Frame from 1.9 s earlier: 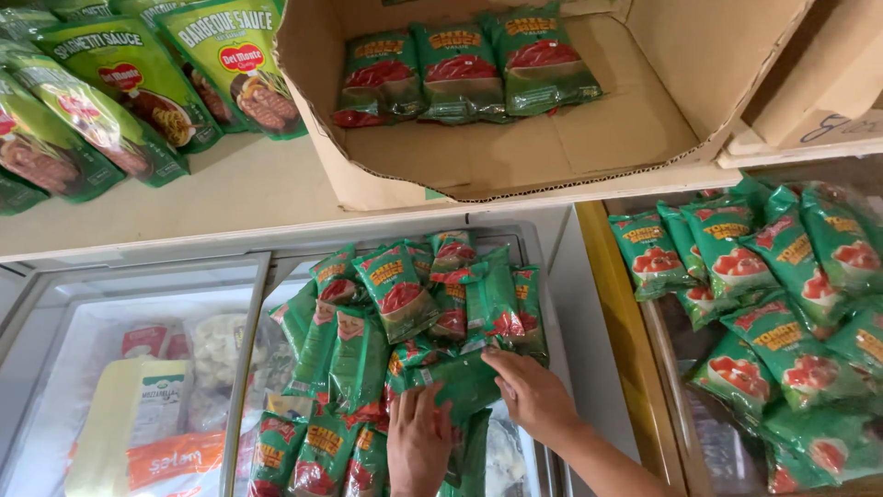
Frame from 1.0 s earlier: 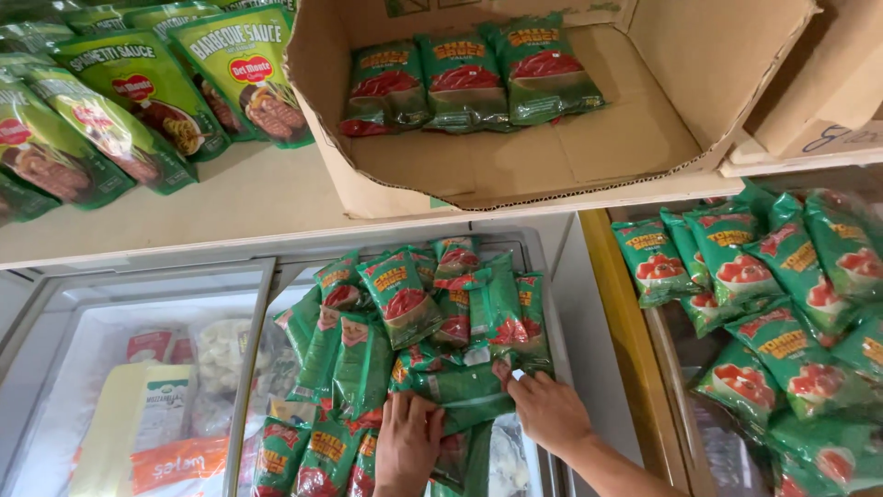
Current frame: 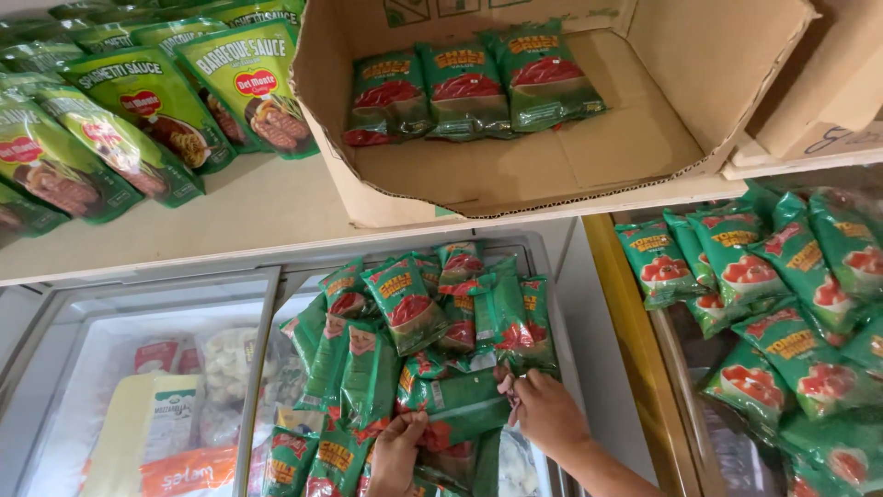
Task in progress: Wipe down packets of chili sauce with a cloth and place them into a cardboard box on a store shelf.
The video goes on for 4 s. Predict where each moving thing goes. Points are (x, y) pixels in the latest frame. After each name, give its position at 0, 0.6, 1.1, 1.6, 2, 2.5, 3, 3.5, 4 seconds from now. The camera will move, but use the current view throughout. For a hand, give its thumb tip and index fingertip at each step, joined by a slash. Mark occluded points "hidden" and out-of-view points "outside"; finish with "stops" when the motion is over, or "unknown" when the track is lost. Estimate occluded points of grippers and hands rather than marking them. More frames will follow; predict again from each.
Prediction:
pink cloth: (509, 391) (490, 392) (518, 417) (524, 440) (521, 436) (516, 429) (568, 439) (624, 425) (709, 369)
green chili sauce packet: (465, 406) (453, 403) (467, 399) (473, 401) (466, 399) (477, 390) (520, 399) (549, 376) (586, 203)
left hand: (420, 413)/(427, 416) (408, 408)/(418, 406) (447, 408)/(428, 388) (459, 393)/(458, 394) (447, 399)/(442, 383) (486, 426)/(470, 377) (531, 432)/(519, 393) (579, 414)/(563, 358) (689, 187)/(644, 162)
right hand: (513, 402)/(506, 392) (502, 401)/(504, 385) (511, 411)/(514, 397) (504, 386)/(501, 381) (507, 427)/(490, 376) (481, 392)/(487, 371) (534, 389)/(527, 400) (583, 371)/(566, 364) (705, 251)/(657, 260)

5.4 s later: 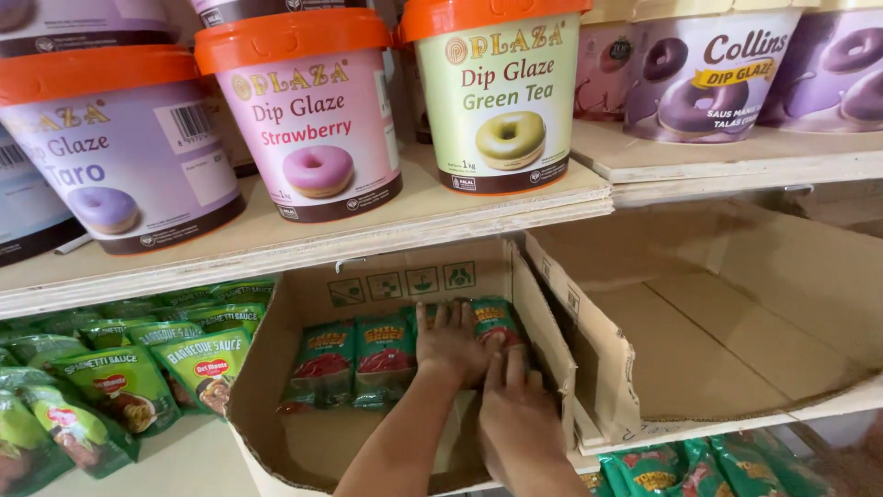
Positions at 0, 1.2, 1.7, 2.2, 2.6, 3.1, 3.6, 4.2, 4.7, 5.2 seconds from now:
right hand: (497, 407)/(501, 341) outside outside outside outside outside outside outside outside outside

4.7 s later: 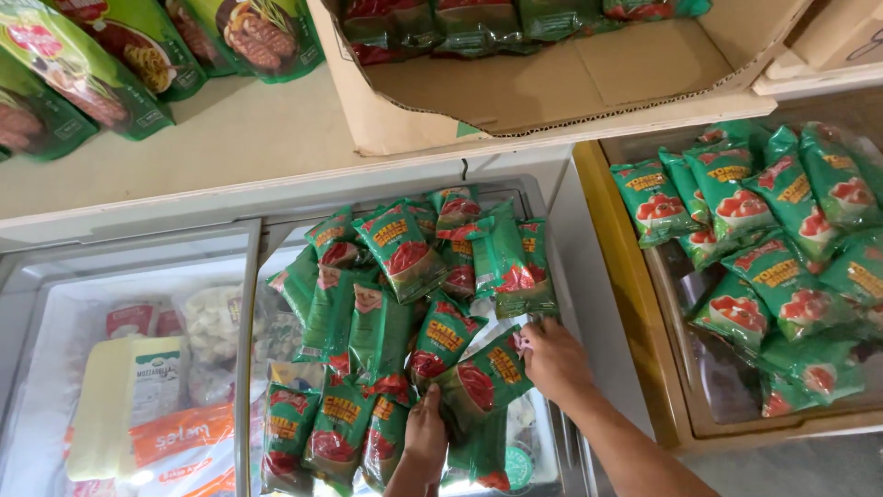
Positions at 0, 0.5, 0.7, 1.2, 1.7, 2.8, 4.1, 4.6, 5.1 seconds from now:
pink cloth: (523, 342) (503, 372) (481, 405) (537, 388) (528, 360) (519, 407) (513, 377) (523, 383) (444, 404)
green chili sauce packet: (484, 380) (482, 377) (492, 367) (483, 364) (488, 383) (481, 387) (464, 384) (467, 392) (473, 379)
left hand: (431, 387)/(449, 388) (429, 383)/(443, 383) (432, 381)/(443, 384) (465, 397)/(439, 377) (449, 381)/(443, 380) (464, 409)/(452, 409) (427, 404)/(438, 416) (422, 397)/(432, 412) (420, 401)/(429, 417)
right hand: (527, 348)/(524, 334) (508, 388)/(510, 374) (492, 412)/(492, 401) (538, 373)/(538, 343) (520, 330)/(529, 324) (514, 401)/(523, 388) (506, 386)/(512, 379) (515, 386)/(516, 379) (461, 415)/(461, 407)

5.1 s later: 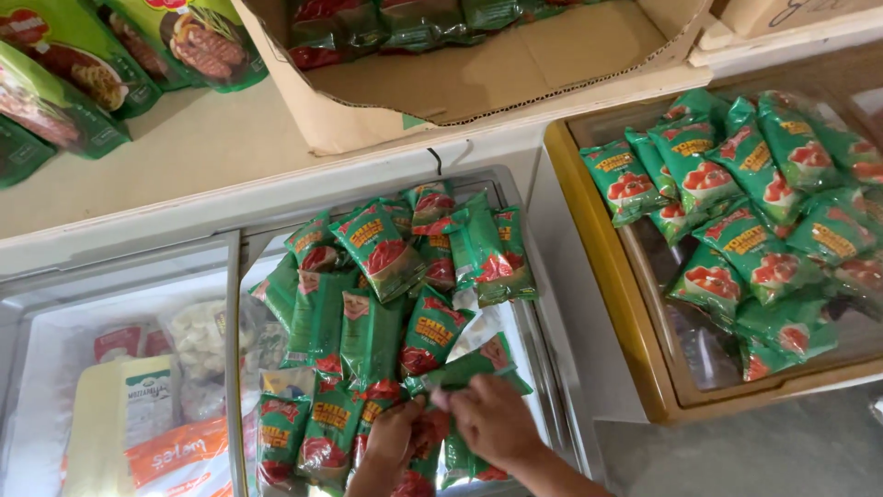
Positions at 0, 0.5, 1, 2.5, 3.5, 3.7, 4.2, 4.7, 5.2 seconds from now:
pink cloth: (440, 399) (433, 415) hidden hidden (562, 436) (580, 435) (664, 373) (546, 135) (480, 131)
green chili sauce packet: (469, 374) (471, 379) (468, 388) (474, 383) (501, 379) (521, 379) (577, 278) outside (396, 69)
left hand: (419, 398)/(428, 413) (422, 398)/(429, 411) (433, 401)/(427, 409) (447, 386)/(440, 390) (483, 333)/(482, 337) (518, 344)/(509, 342) (573, 236)/(560, 220) outside (420, 12)/outside
right hand: (457, 409)/(457, 401) (445, 426)/(448, 419) (529, 369)/(521, 354) (507, 357)/(508, 347) (519, 387)/(520, 395) (537, 382)/(540, 402) (625, 336)/(588, 289) (520, 41)/(502, 47) (443, 53)/(471, 88)

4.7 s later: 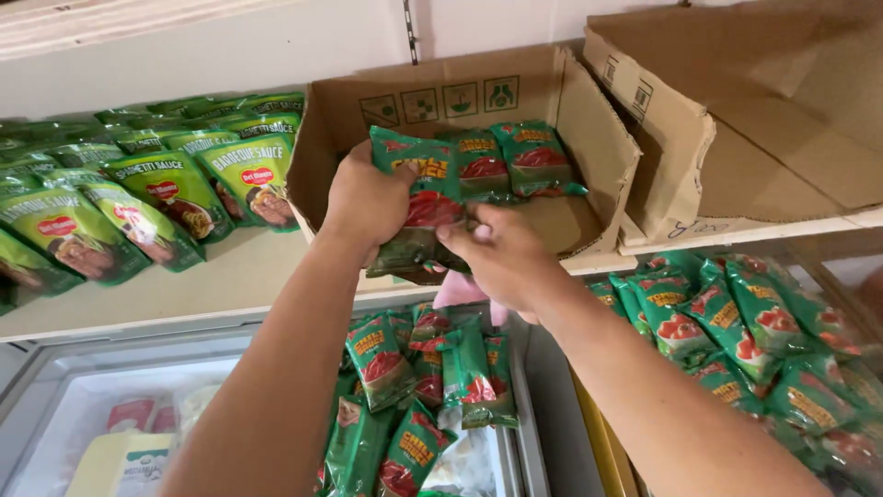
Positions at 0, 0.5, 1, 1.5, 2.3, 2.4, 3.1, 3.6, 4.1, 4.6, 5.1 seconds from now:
pink cloth: (466, 289) (435, 274) (437, 271) (466, 316) outside outside (420, 479) (468, 427) (458, 447) (425, 461) (509, 480)
green chili sauce packet: (418, 202) (380, 225) (371, 215) stops
green chili sauce packet: outside outside outside outside outside outside (457, 460) (450, 483) (471, 454) (451, 445) (460, 441)
left hand: (415, 166)/(399, 153) (403, 187)/(375, 164) (413, 214)/(380, 167) (432, 233)/(428, 216) outside/(433, 490) outside/(412, 481) outside (442, 487)/(466, 486) (461, 467)/(478, 456) (445, 463)/(466, 456) (428, 451)/(437, 444)
right hand: (443, 233)/(439, 230) (408, 224)/(431, 242) (422, 228)/(431, 233) (458, 319)/(449, 305) outside (492, 496)/outside (449, 491)/(444, 463) (478, 460)/(472, 429) (477, 463)/(457, 447) (455, 487)/(432, 469) (502, 429)/(498, 436)

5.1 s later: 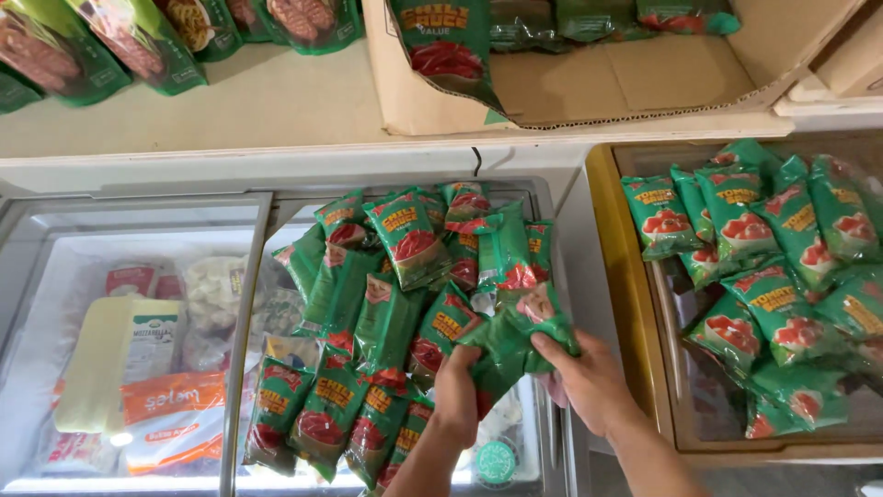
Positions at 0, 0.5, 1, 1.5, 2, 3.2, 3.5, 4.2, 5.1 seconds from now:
pink cloth: (555, 387) (487, 375) (515, 326) (533, 332) (575, 395) (610, 374) (612, 374) (616, 375) (588, 374)
green chili sauce packet: (513, 344) (511, 354) (498, 381) (509, 387) (517, 371) (573, 354) (573, 359) (566, 356) (529, 347)
left hand: (470, 350)/(476, 343) (457, 355)/(506, 359) (472, 360)/(502, 325) (472, 373)/(520, 365) (475, 342)/(526, 353) (574, 359)/(554, 326) (563, 354)/(551, 334) (549, 342)/(547, 335) (495, 352)/(494, 339)
right hand: (553, 336)/(543, 343) (484, 401)/(473, 380) (516, 372)/(503, 335) (556, 345)/(531, 330) (572, 348)/(562, 358) (587, 322)/(573, 306) (588, 321)/(576, 296) (577, 353)/(564, 335) (568, 348)/(571, 346)

